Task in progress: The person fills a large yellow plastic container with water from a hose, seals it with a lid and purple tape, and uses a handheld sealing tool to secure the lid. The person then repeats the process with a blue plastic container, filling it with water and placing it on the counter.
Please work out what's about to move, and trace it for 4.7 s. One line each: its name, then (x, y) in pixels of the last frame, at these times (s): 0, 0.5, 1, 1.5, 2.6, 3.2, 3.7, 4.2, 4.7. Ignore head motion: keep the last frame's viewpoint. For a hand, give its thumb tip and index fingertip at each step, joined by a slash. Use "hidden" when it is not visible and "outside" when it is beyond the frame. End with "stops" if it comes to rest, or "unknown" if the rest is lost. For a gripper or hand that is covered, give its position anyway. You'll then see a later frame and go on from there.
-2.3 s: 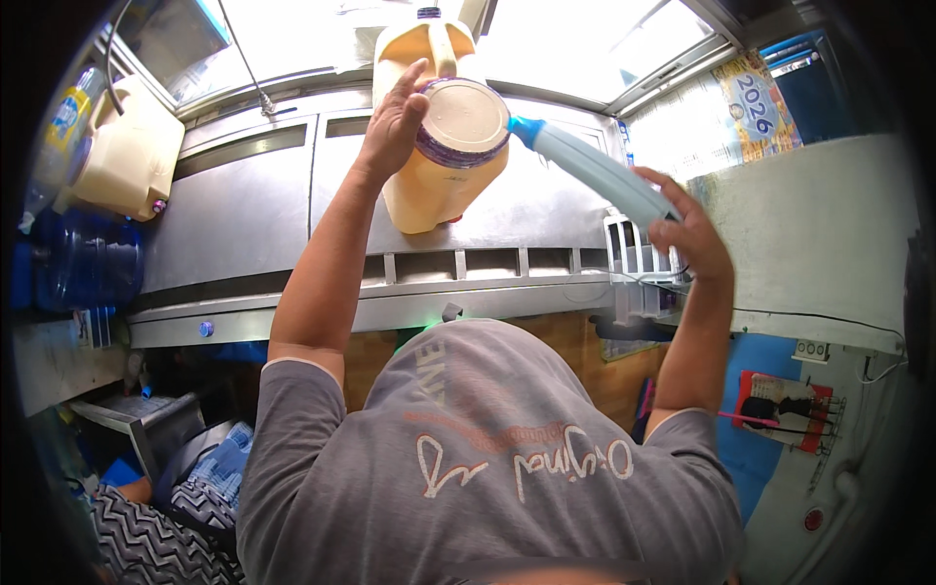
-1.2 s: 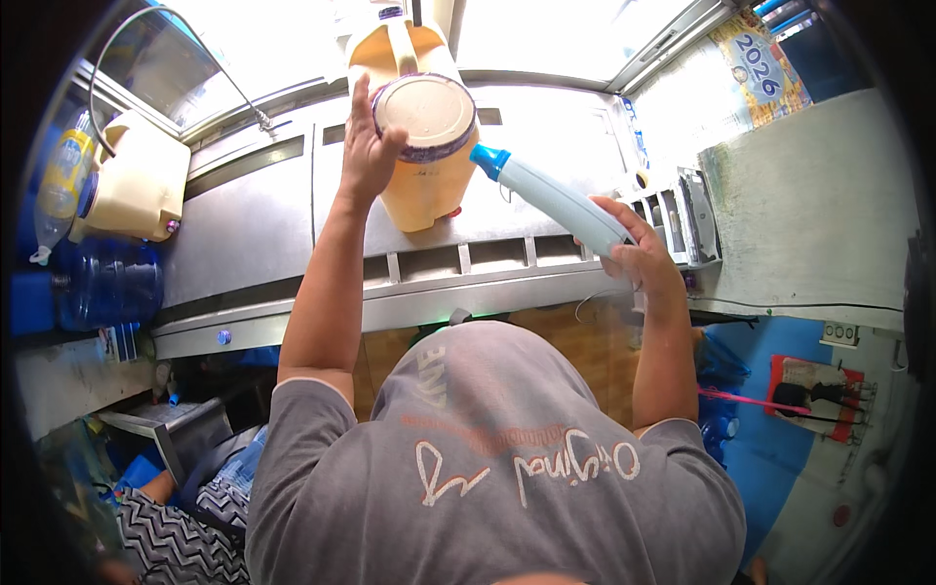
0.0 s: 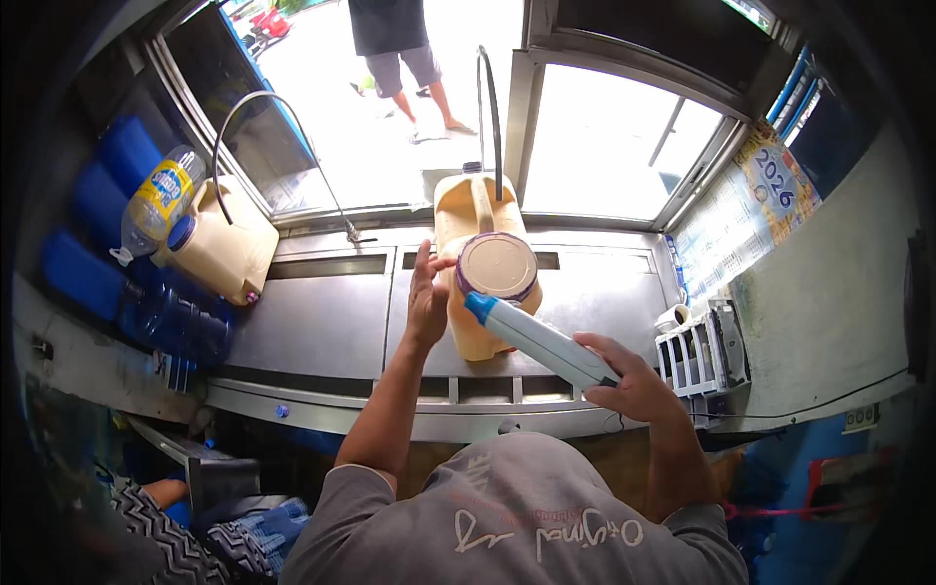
light blue handheld heat sealing gun: (544, 342) (587, 347) (581, 341) (569, 355) (563, 359) (571, 351) (571, 350) (555, 350) (549, 348)
left hand: (443, 289)/(426, 239) (437, 257)/(448, 237) (434, 256)/(435, 229) (439, 260)/(437, 231) (442, 277)/(439, 246) (440, 281)/(435, 240) (444, 277)/(439, 240) (431, 305)/(436, 255) (434, 325)/(442, 270)
right hand: (588, 394)/(580, 336) (623, 393)/(612, 357) (621, 380)/(604, 344) (611, 395)/(594, 357) (602, 399)/(586, 362) (606, 399)/(598, 359) (604, 404)/(604, 357) (593, 407)/(593, 350) (595, 405)/(582, 347)

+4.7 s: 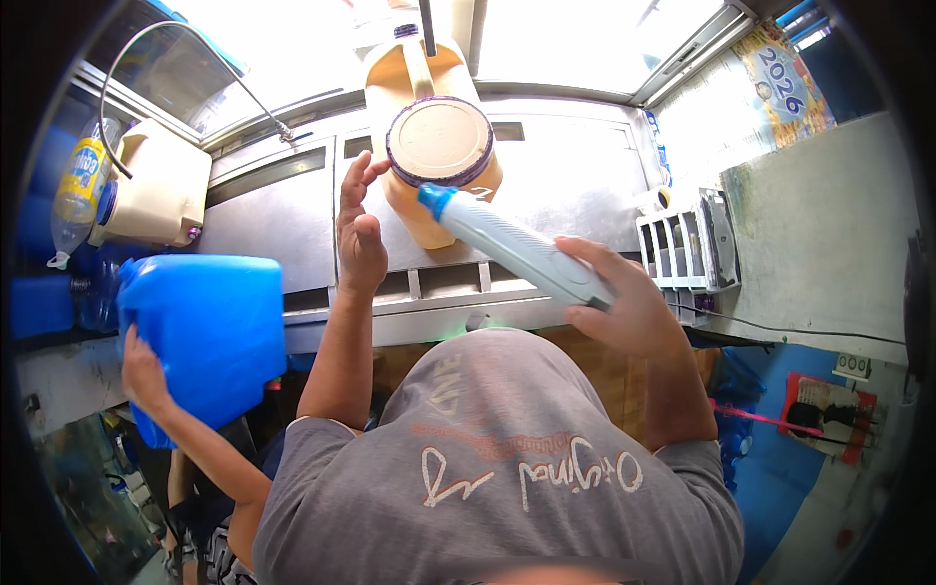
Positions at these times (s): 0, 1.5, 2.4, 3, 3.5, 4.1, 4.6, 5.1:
yellow plastic jerrycan with purple-sealed lid: (431, 140) (431, 140) (433, 129) (487, 138) (554, 143) (545, 135) (594, 107) (658, 53)
light blue handheld heat sealing gun: (515, 246) (737, 241) (738, 233) stops
metal-framed sliding window: (582, 47) (582, 47) (582, 47) (582, 47) (582, 47) (574, 12) (531, 6) outside
left hand: (361, 230)/(371, 155) (359, 173)/(287, 143) (462, 191)/(458, 105) (448, 227)/(475, 142) (490, 217)/(513, 130) (486, 221)/(517, 142) (578, 187)/(577, 116) (659, 86)/(637, 43)
right hand: (578, 316)/(559, 242) (746, 275)/(747, 268) (395, 37)/(394, 35) (493, 52)/(494, 52) (581, 94)/(586, 105) (699, 33)/(701, 35) outside (612, 122)/(652, 108)

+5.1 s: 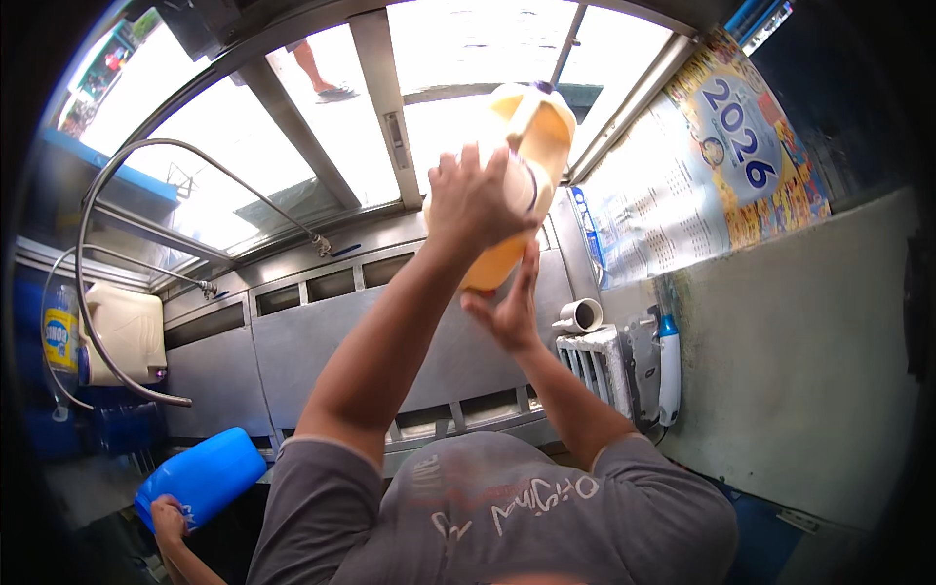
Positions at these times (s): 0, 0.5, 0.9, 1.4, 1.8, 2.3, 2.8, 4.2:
yellow plastic jerrycan with purple-sealed lid: (515, 183) (534, 112) (539, 93) (479, 68) stops
blue plastic jerrycan with open mouth: (202, 480) (202, 480) (202, 480) (202, 480) (202, 480) (230, 363) (258, 345) (268, 342)
metal-framed sliding window: (300, 132) (300, 132) (300, 132) (259, 157) (307, 137) (439, 90) stops
left hand: (533, 221)/(500, 155) (425, 331)/(411, 290) (384, 409)/(366, 388) (370, 403)/(348, 386) (216, 476)/(207, 479) (236, 451)/(193, 444) (297, 448)/(211, 390) (307, 449)/(233, 392)
right hand: (470, 293)/(535, 244) (549, 125)/(566, 107) (561, 91)/(583, 79) (376, 107)/(380, 94) (477, 82)/(481, 69) (375, 276)/(379, 255) (306, 329)/(306, 311) (354, 226)/(368, 227)

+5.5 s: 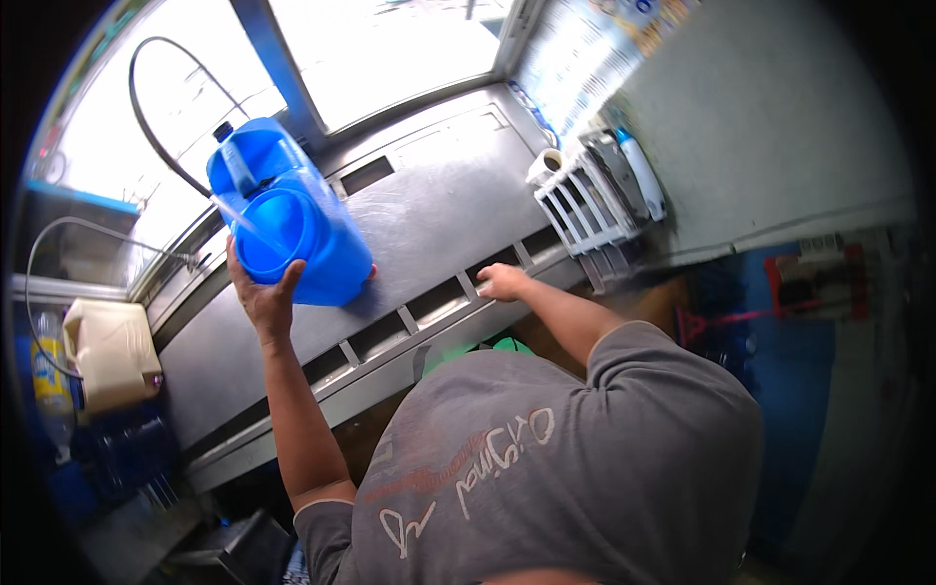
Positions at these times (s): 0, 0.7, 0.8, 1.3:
right hand: (473, 288)/(476, 270) (607, 229)/(614, 208) (605, 231)/(612, 209) (602, 237)/(611, 210)

